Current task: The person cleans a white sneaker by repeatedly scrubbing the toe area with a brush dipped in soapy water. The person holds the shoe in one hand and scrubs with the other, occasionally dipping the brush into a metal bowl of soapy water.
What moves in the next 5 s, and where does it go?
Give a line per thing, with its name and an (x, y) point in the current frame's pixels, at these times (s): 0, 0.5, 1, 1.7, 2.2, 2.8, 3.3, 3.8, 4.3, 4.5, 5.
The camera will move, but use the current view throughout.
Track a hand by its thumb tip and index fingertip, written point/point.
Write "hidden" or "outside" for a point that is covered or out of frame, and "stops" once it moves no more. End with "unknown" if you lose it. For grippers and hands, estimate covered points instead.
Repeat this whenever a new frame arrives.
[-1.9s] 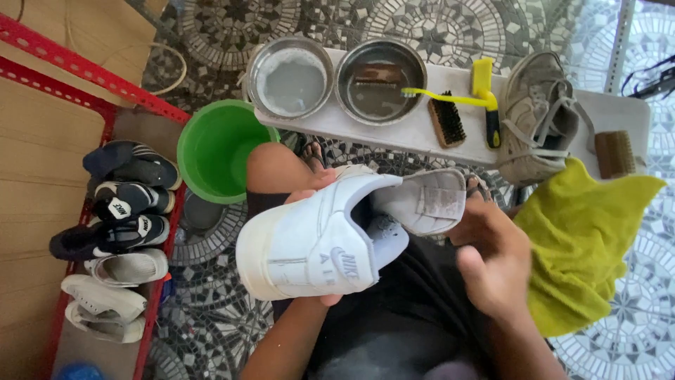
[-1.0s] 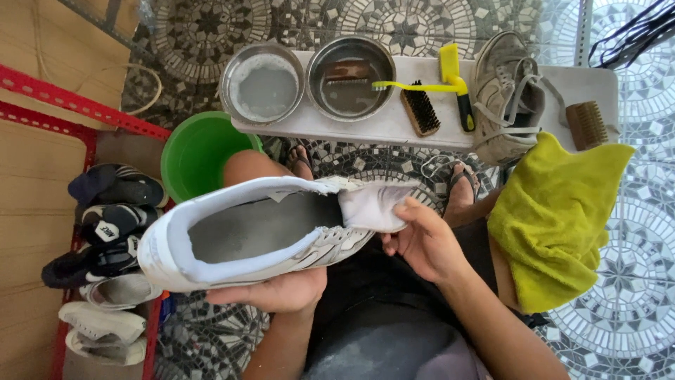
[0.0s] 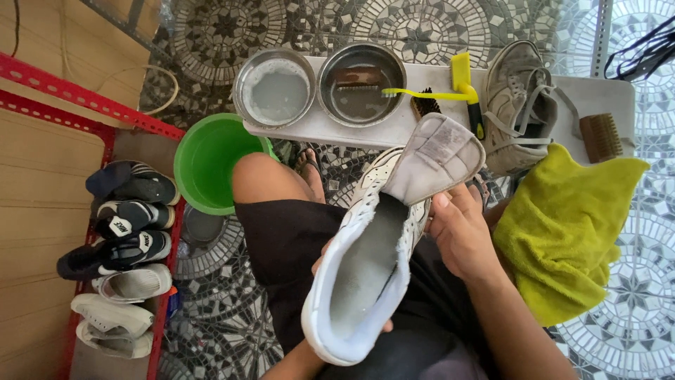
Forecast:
white Nike sneaker without laces: (374, 248) (387, 260) (283, 260) (284, 267) (281, 271) (283, 262) (284, 261) (290, 260) stops
left hand: (362, 271)/(374, 241) (345, 312)/(359, 291) (236, 236)/(243, 191) (234, 203)/(249, 241) (232, 210)/(252, 244) (271, 220)/(262, 210) (272, 219)/(262, 208) (273, 220)/(268, 214) (277, 215)/(269, 208) stops
right hand: (441, 198)/(433, 168) (381, 199)/(382, 178) (273, 206)/(277, 174) (287, 230)/(290, 226) (286, 200)/(283, 195) (295, 186)/(288, 188) (432, 150)/(452, 147) (569, 114)/(577, 109) unknown

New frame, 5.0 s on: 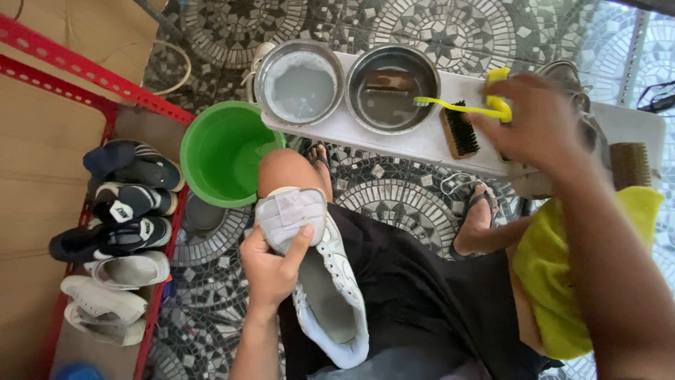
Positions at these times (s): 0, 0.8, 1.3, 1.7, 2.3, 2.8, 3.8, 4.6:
white Nike sneaker without laces: (320, 274) (306, 267) (300, 264) (303, 269) (296, 264) (294, 263) (290, 266) (294, 271)
dark wooden brush with white bristles: (389, 81) (383, 62) (395, 20) (381, 64) (378, 62) (388, 60) (301, 91) (298, 67)
left hand: (307, 228)/(301, 219) (300, 230)/(293, 219) (298, 228)/(295, 222) (298, 235)/(283, 214) (294, 230)/(289, 217) (293, 228)/(293, 220) (293, 229)/(290, 215) (294, 228)/(292, 214)
right hand: (473, 115)/(487, 93) (397, 79)/(393, 52) (408, 54)/(404, 16) (399, 85)/(392, 58) (391, 79)/(389, 56) (400, 57)/(389, 58) (314, 90)/(295, 83) (306, 82)/(298, 56)

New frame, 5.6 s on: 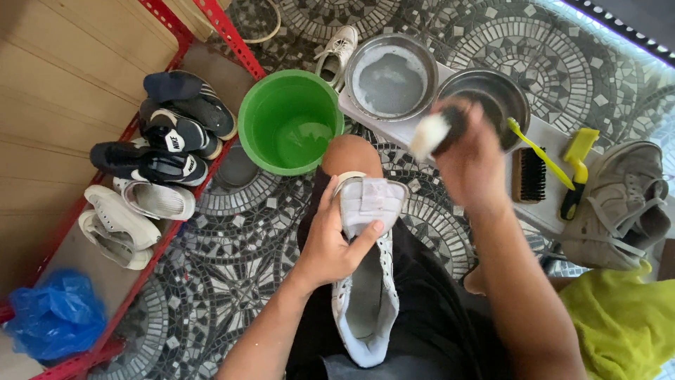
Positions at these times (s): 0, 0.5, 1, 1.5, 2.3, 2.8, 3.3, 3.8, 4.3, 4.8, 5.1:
white Nike sneaker without laces: (366, 267) (367, 282) (364, 269) (366, 268) (367, 273) (367, 285) (366, 267) (365, 273) (361, 296) (366, 263) (360, 259)
dark wooden brush with white bristles: (438, 131) (373, 248) (387, 204) (389, 203) (381, 223) (370, 243) (401, 187) (380, 220) (362, 268) (423, 150) (473, 178)
left hand: (378, 225)/(368, 191) (378, 242)/(377, 229) (378, 231)/(383, 214) (372, 232)/(382, 216) (383, 236)/(387, 213) (375, 239)/(388, 195) (379, 230)/(381, 217) (359, 241)/(371, 196) (371, 239)/(385, 202) (372, 222)/(374, 202) (363, 208)/(336, 155)
right hand: (477, 117)/(444, 107) (369, 261)/(364, 246) (373, 227)/(368, 205) (376, 232)/(372, 209) (365, 251)/(368, 229) (372, 246)/(370, 227) (378, 214)/(383, 191) (367, 243)/(367, 220) (358, 266)/(357, 256) (419, 168)/(437, 139) (504, 175)/(508, 143)

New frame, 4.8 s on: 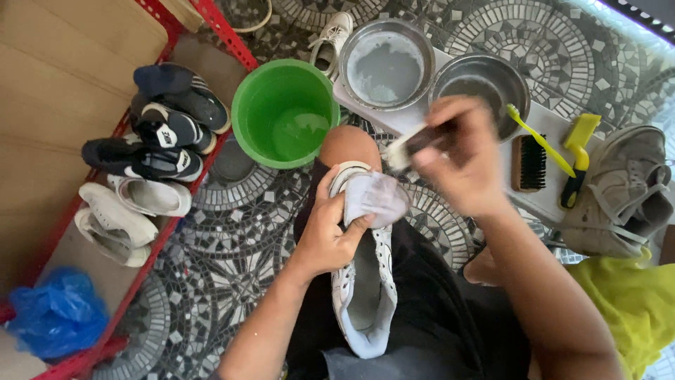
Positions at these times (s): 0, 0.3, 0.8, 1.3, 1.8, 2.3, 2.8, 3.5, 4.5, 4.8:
dark wooden brush with white bristles: (420, 142) (472, 171) (434, 211) (419, 227) (414, 204) (402, 197) (387, 158) (359, 190) (341, 200) (339, 207)
left hand: (369, 217)/(371, 196) (359, 203)/(330, 149) (366, 220)/(332, 167) (359, 223)/(352, 227) (347, 199)/(343, 219) (374, 211)/(339, 190) (374, 210)/(349, 183) (369, 202)/(352, 186) (366, 204)/(350, 198) (375, 193)/(354, 178)
right hand: (416, 161)/(434, 130) (503, 167)/(508, 133) (438, 227)/(433, 175) (382, 230)/(395, 216) (387, 203)/(400, 211) (389, 202)/(400, 184) (368, 169)/(374, 157) (340, 187)/(344, 182) (324, 188)/(324, 183) (324, 196)/(320, 193)

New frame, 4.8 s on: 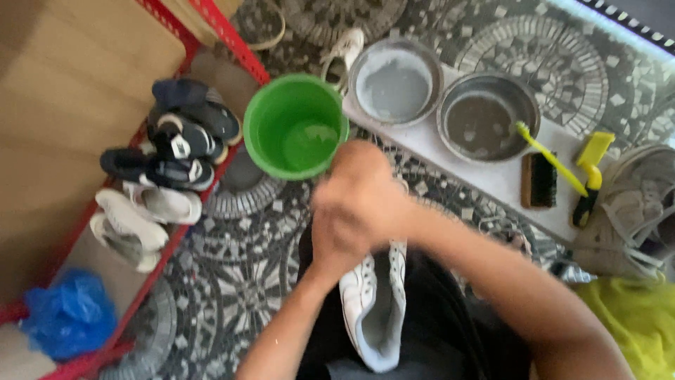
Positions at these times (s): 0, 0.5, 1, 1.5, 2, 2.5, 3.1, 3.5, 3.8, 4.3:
white Nike sneaker without laces: (373, 277) (374, 275) (361, 274) (326, 273) (326, 223) (320, 263) (360, 264) (368, 257) stops
dark wooden brush with white bristles: (344, 222) (349, 209) (421, 128) (403, 235) (406, 156) (390, 189) (501, 121) (473, 115) (491, 106) (414, 81)
left hand: (380, 206)/(360, 191) (371, 217)/(355, 206) (359, 222)/(340, 203) (305, 230)/(293, 209) (307, 167)/(296, 157) (320, 223)/(310, 197) (367, 210)/(351, 194) (378, 206)/(356, 187) (375, 202)/(356, 189) (373, 203)/(354, 189)
right hand: (329, 210)/(325, 208) (338, 189)/(333, 181) (418, 158)/(401, 134) (390, 236)/(391, 220) (389, 161)/(407, 152) (375, 190)/(378, 171) (502, 126)/(515, 105) (470, 131)/(482, 111) (485, 120)/(502, 97) (418, 95)/(423, 63)

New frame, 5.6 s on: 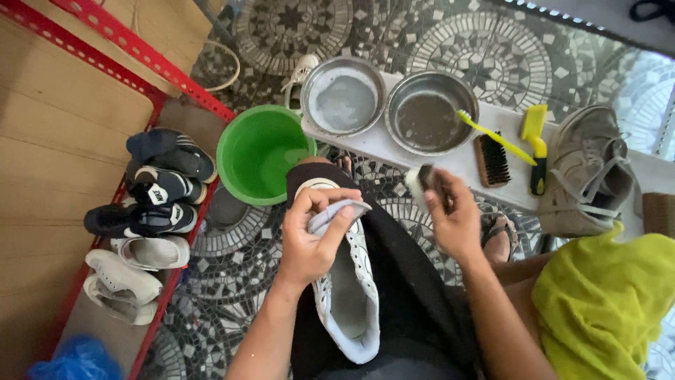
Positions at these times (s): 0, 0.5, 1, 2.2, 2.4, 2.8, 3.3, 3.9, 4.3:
white Nike sneaker without laces: (343, 269) (344, 262) (338, 265) (338, 267) (340, 271) (339, 274) (340, 286) stops
dark wooden brush with white bristles: (426, 186) (434, 112) (392, 184) (345, 193) (328, 212) (359, 185) (316, 241) (322, 229) (312, 236)
left hand: (353, 205)/(328, 219) (337, 191)/(336, 175) (331, 191)/(339, 171) (342, 214)/(346, 190) (338, 216)/(343, 194) (335, 212)/(343, 199) (341, 218)/(343, 192) (347, 216)/(346, 186) (334, 210)/(343, 187)
right hand: (429, 190)/(437, 168) (430, 129)/(432, 110) (412, 188)/(405, 168) (336, 212)/(354, 191) (322, 234)/(338, 211) (348, 199)/(363, 181) (311, 255)/(324, 227) (322, 236)/(337, 212) (305, 251)/(321, 227)

